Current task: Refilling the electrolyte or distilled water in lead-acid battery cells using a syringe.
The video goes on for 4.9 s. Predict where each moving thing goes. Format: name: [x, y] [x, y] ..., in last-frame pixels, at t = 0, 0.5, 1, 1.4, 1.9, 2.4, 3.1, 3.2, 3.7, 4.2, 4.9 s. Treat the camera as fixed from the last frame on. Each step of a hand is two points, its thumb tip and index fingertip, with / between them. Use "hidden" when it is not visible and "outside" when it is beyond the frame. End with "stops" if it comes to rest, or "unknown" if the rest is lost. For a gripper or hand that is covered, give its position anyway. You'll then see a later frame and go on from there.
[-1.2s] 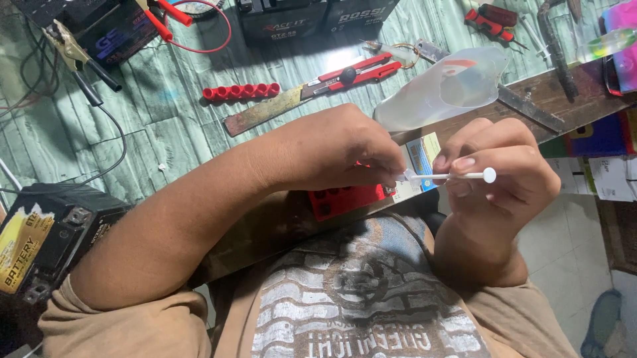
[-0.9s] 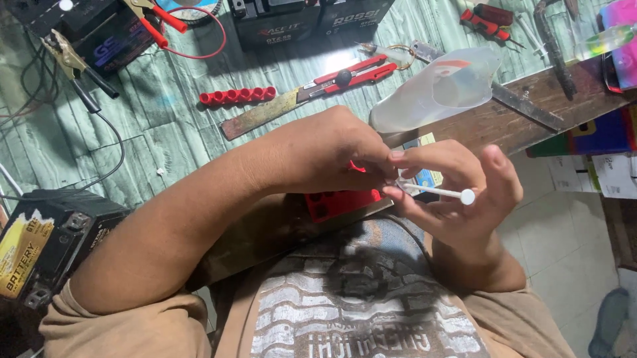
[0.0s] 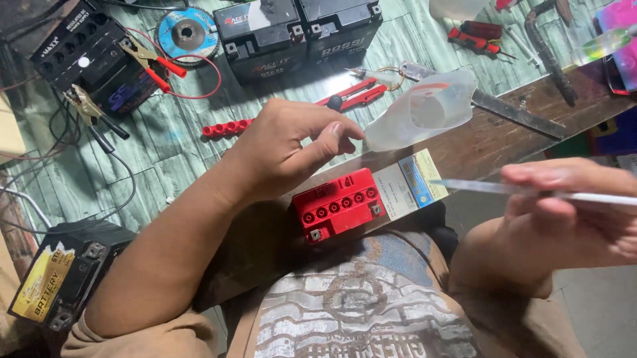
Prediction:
thin clear syringe with white plunger: [542, 193] [549, 113] [523, 106] [512, 112] [462, 197] [409, 194] [378, 200] [377, 200] [372, 199] [376, 204] [380, 202]
left hand: [343, 131]/[360, 144] [364, 161]/[368, 170] [361, 160]/[369, 169] [361, 161]/[371, 170] [359, 137]/[368, 147] [361, 142]/[368, 151] [366, 154]/[370, 163] [364, 158]/[372, 167] [357, 181]/[379, 184] [377, 213]/[390, 203] [376, 208]/[387, 202]
right hand: [555, 202]/[582, 188] [563, 102]/[558, 112] [545, 104]/[603, 99] [551, 110]/[584, 112] [500, 203]/[537, 189] [422, 200]/[452, 197] [385, 216]/[398, 203] [382, 217]/[393, 203] [375, 216]/[382, 198] [385, 216]/[383, 202] [386, 208]/[388, 200]

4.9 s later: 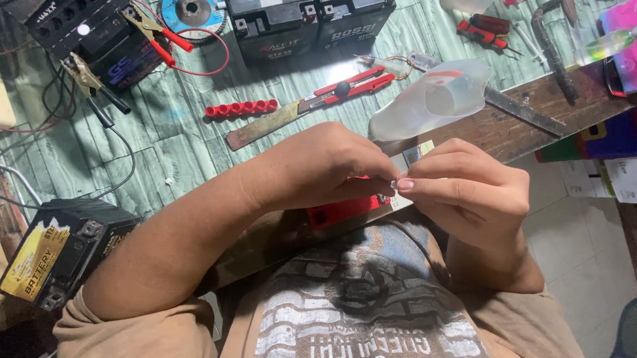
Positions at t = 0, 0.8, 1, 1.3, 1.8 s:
right hand: [400, 191]/[402, 183] [406, 190]/[410, 186] [413, 191]/[414, 187] [412, 192]/[416, 186] [423, 198]/[428, 187]

